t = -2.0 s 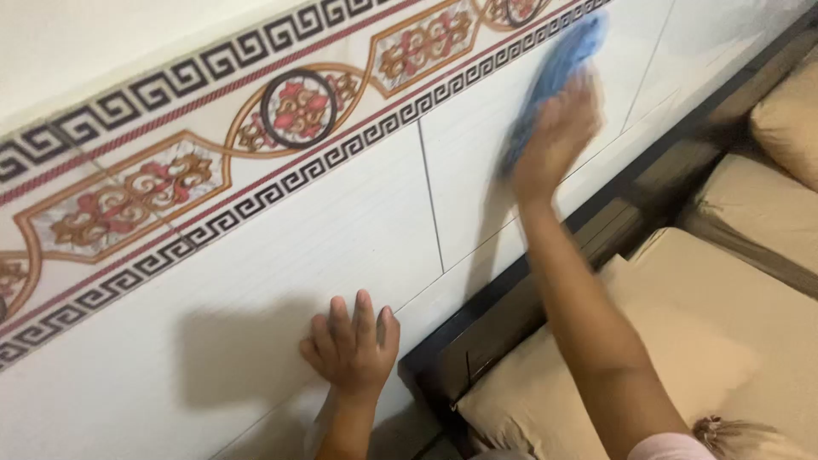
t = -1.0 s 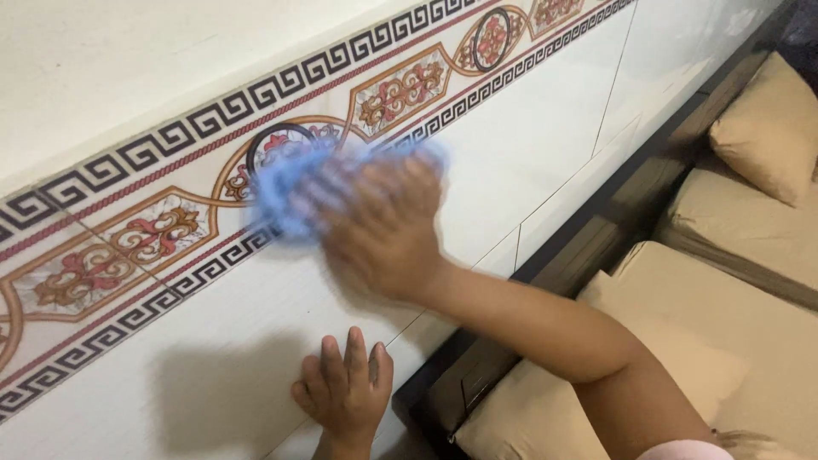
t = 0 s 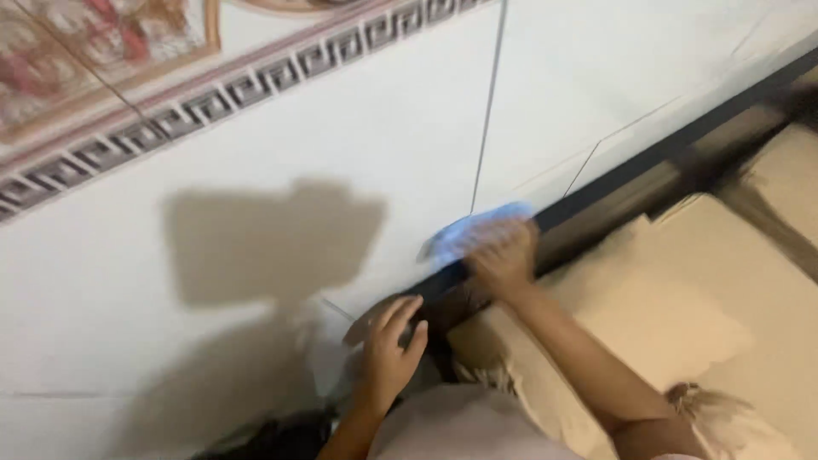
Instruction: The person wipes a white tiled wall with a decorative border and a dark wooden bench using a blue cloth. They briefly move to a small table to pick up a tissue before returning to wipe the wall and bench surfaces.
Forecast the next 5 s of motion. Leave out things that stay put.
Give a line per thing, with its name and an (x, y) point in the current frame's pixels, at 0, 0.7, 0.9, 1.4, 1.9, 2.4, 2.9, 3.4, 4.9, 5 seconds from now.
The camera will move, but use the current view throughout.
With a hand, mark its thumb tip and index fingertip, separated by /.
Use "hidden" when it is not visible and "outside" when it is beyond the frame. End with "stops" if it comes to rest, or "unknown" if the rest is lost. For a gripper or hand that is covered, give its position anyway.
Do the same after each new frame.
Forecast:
blue cloth: (476, 230) (480, 251) (528, 240) (522, 255) (424, 354) (530, 372) (499, 309) (528, 296) (596, 251) (563, 272)
left hand: (426, 323)/(420, 298) (393, 348)/(381, 313) (395, 355)/(384, 317) (406, 325)/(410, 304) (402, 334)/(414, 322) (425, 359)/(431, 340) (456, 351)/(443, 319) (469, 363)/(456, 325) (480, 358)/(472, 321) (483, 358)/(473, 319)
right hand: (467, 236)/(464, 234) (471, 265)/(470, 243) (508, 256)/(531, 244) (509, 262)/(533, 244) (425, 357)/(436, 333) (532, 383)/(547, 354) (477, 325)/(459, 314) (509, 311)/(492, 293) (583, 266)/(568, 249) (546, 287)/(525, 279)

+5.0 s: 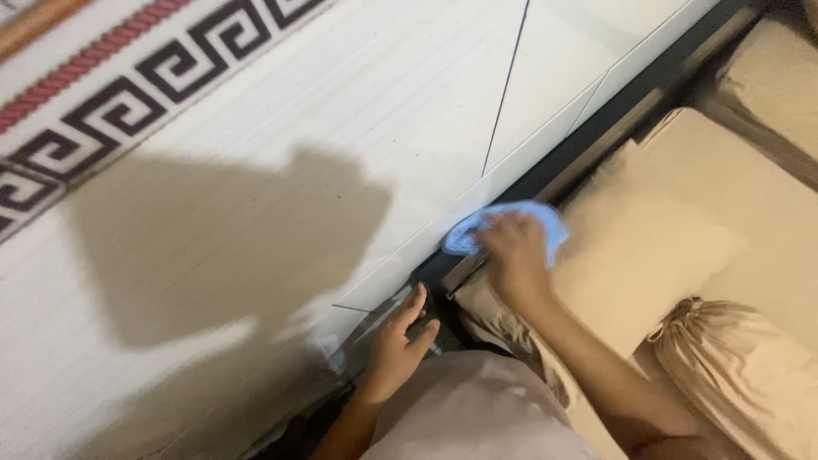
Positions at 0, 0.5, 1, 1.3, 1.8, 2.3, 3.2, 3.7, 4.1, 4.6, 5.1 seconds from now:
blue cloth: (509, 224) (536, 220) (521, 235) (483, 274) (455, 401) (377, 455) outside outside outside outside outside
left hand: (435, 327)/(423, 287) (437, 328)/(422, 282) (453, 335)/(436, 289) (448, 334)/(434, 289) (398, 370)/(391, 338) outside outside outside outside outside outside
right hand: (493, 242)/(470, 237) (534, 221)/(552, 206) (511, 243)/(527, 224) (479, 274)/(480, 269) (467, 374)/(455, 381) (384, 415)/(378, 420) outside outside outside outside outside

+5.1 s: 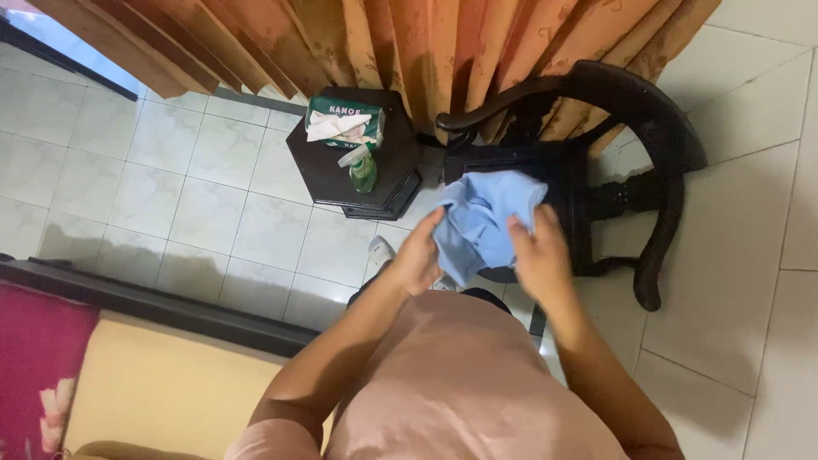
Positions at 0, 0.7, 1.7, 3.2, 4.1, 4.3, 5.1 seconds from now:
blue cloth: (486, 221) (463, 226) (399, 223) (395, 107) (402, 107) (387, 110) (373, 137)
green spray bottle: (362, 170) (362, 170) hidden (431, 115) (436, 135) (449, 144) (454, 150)
left hand: (436, 202)/(466, 217) (430, 211)/(449, 209) (379, 226)/(387, 223) (372, 110)/(383, 112) (375, 107)/(387, 113) (361, 108)/(376, 119) (348, 137)/(363, 143)
right hand: (513, 219)/(513, 211) (484, 250)/(500, 216) (451, 199)/(454, 186) (497, 119)/(469, 127) (449, 145)/(464, 140) (464, 144)/(470, 148) (462, 162)/(474, 155)

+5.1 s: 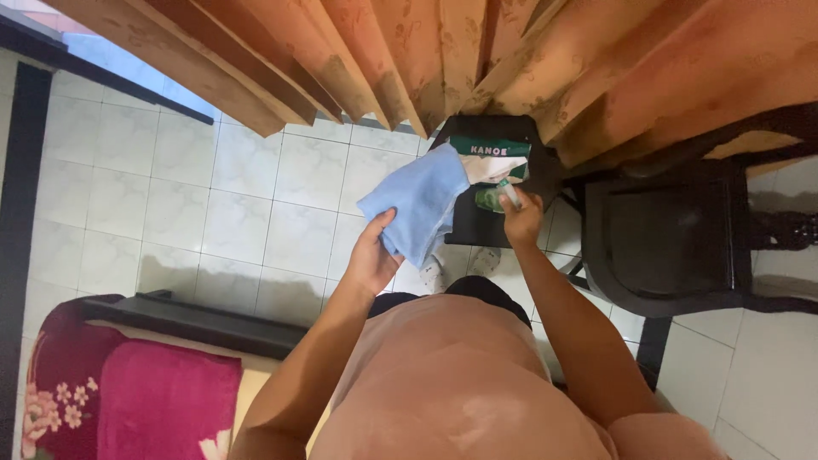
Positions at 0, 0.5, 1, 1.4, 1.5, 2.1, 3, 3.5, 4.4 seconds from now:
blue cloth: (415, 204) (422, 206) (480, 197) (578, 241) (602, 294) outside outside outside outside
green spray bottle: (496, 198) (496, 199) (478, 169) (454, 131) (454, 131) hidden hidden hidden hidden
left hand: (390, 210)/(403, 207) (394, 213)/(408, 210) (454, 189)/(467, 194) (544, 253)/(551, 229) (560, 280)/(571, 275) outside outside outside outside
right hand: (498, 198)/(510, 190) (495, 205)/(512, 187) (546, 216)/(495, 202) (619, 278)/(595, 259) (637, 329)/(612, 301) outside outside outside outside

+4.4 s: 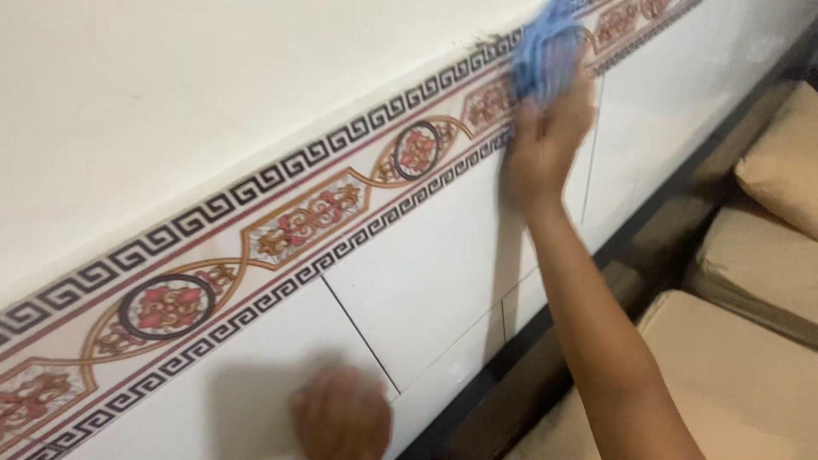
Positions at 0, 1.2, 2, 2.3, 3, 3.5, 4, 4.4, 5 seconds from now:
blue cloth: (547, 57) (465, 241) (510, 204) (452, 264) (425, 319) (502, 217) (527, 238) (423, 367) (428, 366)
left hand: (388, 386)/(382, 388) (374, 425)/(374, 389) (387, 365)/(368, 337) (412, 362)/(370, 328) (435, 382)/(373, 330) (429, 377)/(372, 331) (427, 373)/(372, 328) (426, 393)/(375, 340) (427, 454)/(425, 424)
right hand: (514, 118)/(539, 68) (443, 268)/(461, 237) (496, 231)/(514, 197) (437, 300)/(451, 262) (411, 341)/(419, 317) (485, 247)/(512, 215) (511, 259)/(534, 232) (416, 397)/(402, 380) (425, 379)/(414, 369)

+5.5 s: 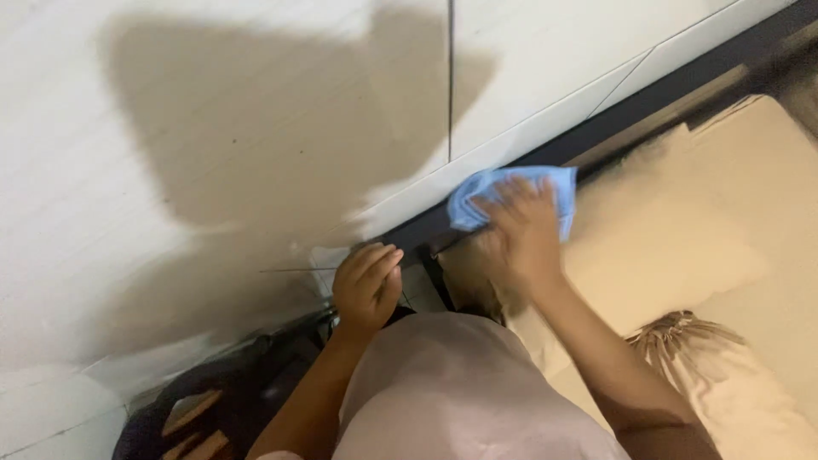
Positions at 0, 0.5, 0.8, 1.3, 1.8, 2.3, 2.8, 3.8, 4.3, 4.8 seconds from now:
blue cloth: (511, 198) (559, 159) (496, 194) (634, 116) (590, 165) (505, 205) (477, 175) (386, 149) (634, 16) (503, 108)
left hand: (396, 267)/(403, 248) (403, 259)/(411, 238) (408, 256)/(407, 233) (416, 252)/(413, 227) (460, 271)/(460, 234) (442, 261)/(448, 228) (394, 248)/(401, 220) (319, 205)/(316, 195) (338, 154)/(333, 143) (388, 137)/(385, 112)
right hand: (491, 223)/(472, 204) (540, 184)/(525, 165) (486, 210)/(470, 193) (620, 127)/(641, 117) (572, 170)/(610, 164) (490, 216)/(522, 200) (459, 194)/(462, 172) (376, 185)/(370, 152) (597, 40)/(649, 16) (490, 129)/(506, 108)

